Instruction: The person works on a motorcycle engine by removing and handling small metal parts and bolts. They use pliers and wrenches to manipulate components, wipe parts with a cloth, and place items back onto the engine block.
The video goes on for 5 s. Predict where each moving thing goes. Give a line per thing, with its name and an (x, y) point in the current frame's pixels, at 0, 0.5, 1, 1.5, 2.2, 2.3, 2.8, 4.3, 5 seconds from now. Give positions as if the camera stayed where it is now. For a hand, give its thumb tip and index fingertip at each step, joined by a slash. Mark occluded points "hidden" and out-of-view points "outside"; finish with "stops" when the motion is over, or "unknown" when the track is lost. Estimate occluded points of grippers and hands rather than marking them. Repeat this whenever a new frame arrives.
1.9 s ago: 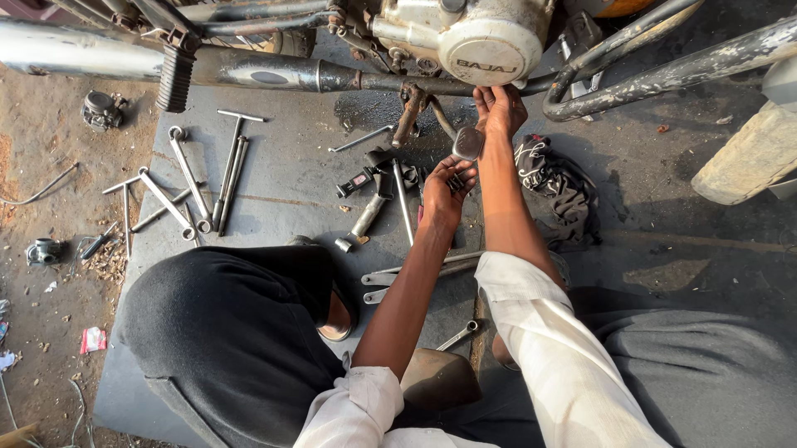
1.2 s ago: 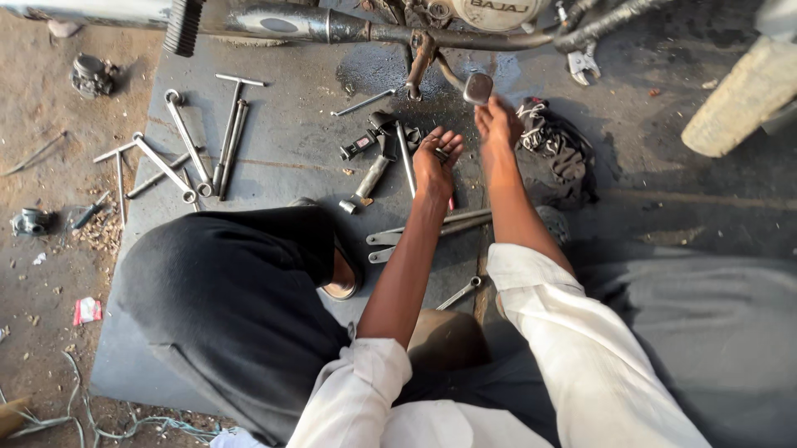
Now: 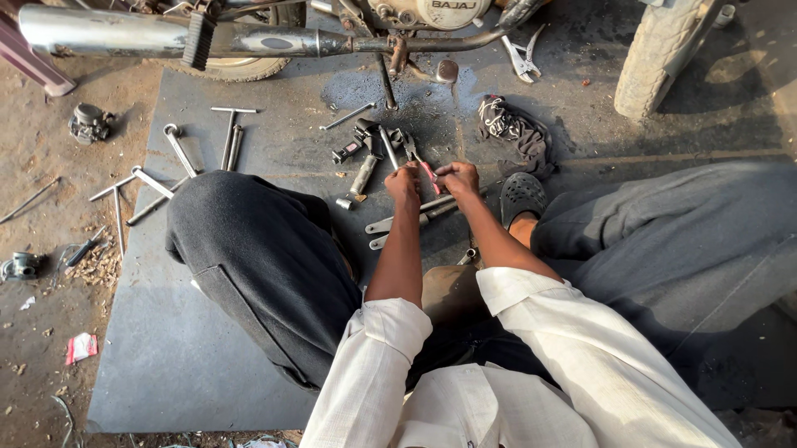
handful of metal bolts: (412, 179) (422, 166) (412, 157) (422, 157) (419, 150) (417, 150) (404, 159) stops
left hand: (413, 167)/(415, 163) (421, 162)/(425, 153) (414, 150)/(417, 143) (424, 151)/(427, 144) (422, 141)/(425, 135) (420, 141)/(422, 135) (385, 147)/(403, 143) (393, 158)/(400, 152) (393, 152)/(400, 146)
right hand: (434, 180)/(436, 173) (455, 139)/(459, 138) (451, 52)/(456, 49) (448, 51)/(453, 48) (451, 55)/(458, 62) (454, 68)/(458, 76) (417, 133)/(416, 133) (420, 51)/(417, 54) (420, 48)/(422, 49)

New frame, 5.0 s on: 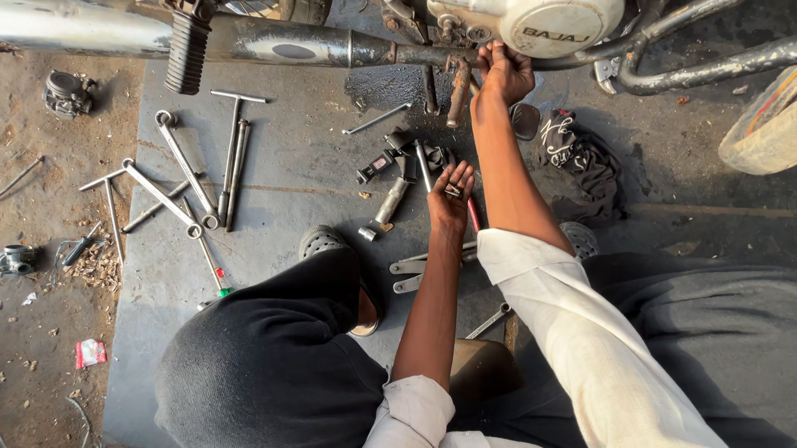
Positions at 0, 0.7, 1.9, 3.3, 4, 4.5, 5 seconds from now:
handful of metal bolts: (453, 190) (435, 175) (444, 176) (434, 178) (434, 180) (415, 109) hidden
long steel bolt: hidden hidden (482, 125) (470, 49) (472, 39) (469, 37) hidden
left hand: (443, 175)/(452, 166) (390, 169)/(432, 145) (452, 175)/(437, 153) (437, 171)/(433, 162) (439, 174)/(430, 166) (423, 107)/(413, 96) (427, 30)/(435, 36)
right hand: (499, 43)/(502, 45) (457, 138)/(458, 129) (488, 132)/(490, 131) (481, 53)/(492, 52) (480, 50)/(495, 55) (476, 49)/(492, 54) (467, 49)/(485, 50)

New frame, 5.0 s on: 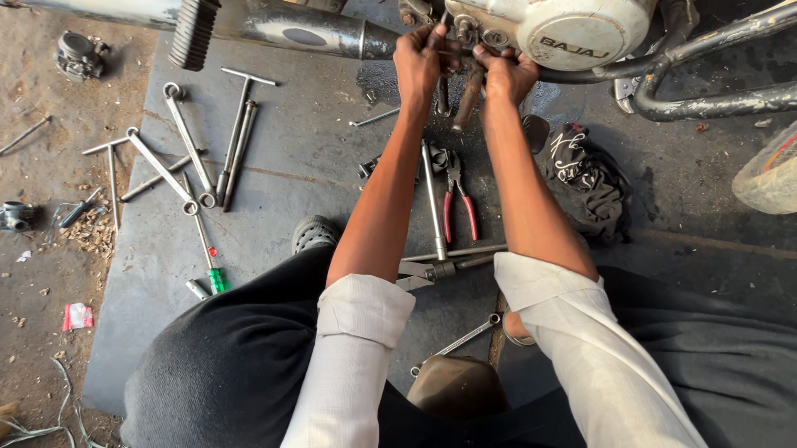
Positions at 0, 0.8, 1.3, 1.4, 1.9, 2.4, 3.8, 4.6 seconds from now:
dark printed cloth rag: (585, 182) (585, 182) (585, 182) (585, 182) (587, 160) (535, 175) (477, 208) (423, 194)
left hand: (439, 26)/(447, 32) (442, 21)/(448, 34) (446, 18)/(450, 37) (442, 21)/(448, 34) (404, 50)/(411, 55) (531, 151)/(531, 171) (497, 190)/(490, 181) (416, 191)/(404, 190)
right hand: (480, 48)/(499, 52) (474, 51)/(489, 64) (472, 102)/(479, 107) (464, 138)/(468, 143) (572, 169)/(593, 162) (555, 162)/(553, 155) (491, 198)/(483, 197) (410, 193)/(408, 184)

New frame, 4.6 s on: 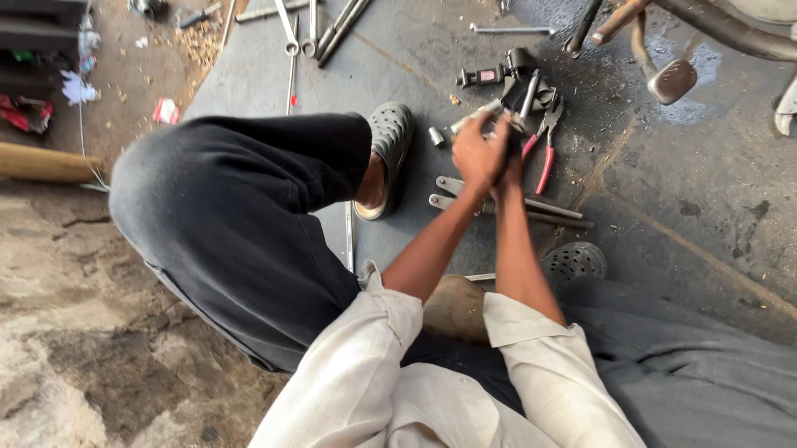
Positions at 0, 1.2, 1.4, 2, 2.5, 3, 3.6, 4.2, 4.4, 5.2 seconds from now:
dark printed cloth rag: (508, 137) (583, 112) (542, 105) (556, 133) (566, 154) (606, 177) (575, 163) (564, 135) (545, 138) (627, 139)
right hand: (494, 135)/(496, 127) (592, 90)/(591, 80) (563, 101)/(560, 83) (537, 109)/(538, 104) (568, 132)/(570, 118) (648, 170)/(603, 133) (586, 158)/(580, 134) (626, 129)/(592, 113) (583, 125)/(566, 129) (639, 123)/(697, 75)

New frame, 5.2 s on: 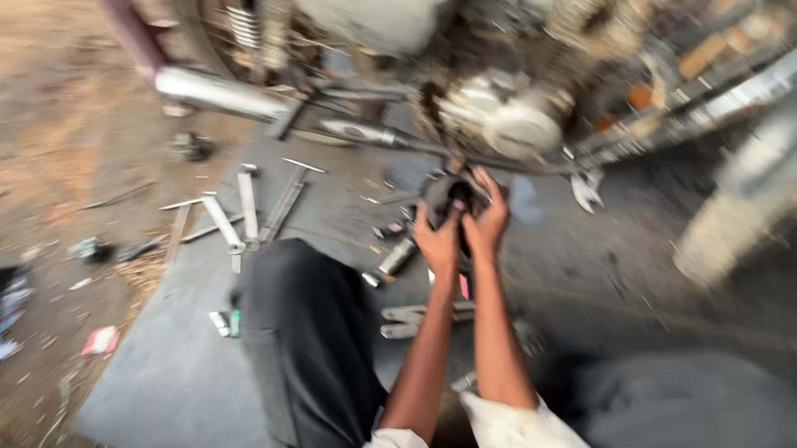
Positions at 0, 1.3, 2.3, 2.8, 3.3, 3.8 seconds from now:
dark printed cloth rag: (451, 202) (470, 237) (427, 252) (417, 223) (443, 202) (490, 204)
left hand: (460, 200)/(440, 189) (470, 220)/(447, 210) (413, 240)/(424, 230) (398, 225)/(409, 214) (443, 200)/(451, 193) (486, 202)/(488, 178)
right hand: (466, 201)/(481, 171) (480, 218)/(479, 217) (426, 219)/(423, 201) (454, 215)/(458, 215) (450, 204)/(450, 191) (480, 206)/(491, 187)

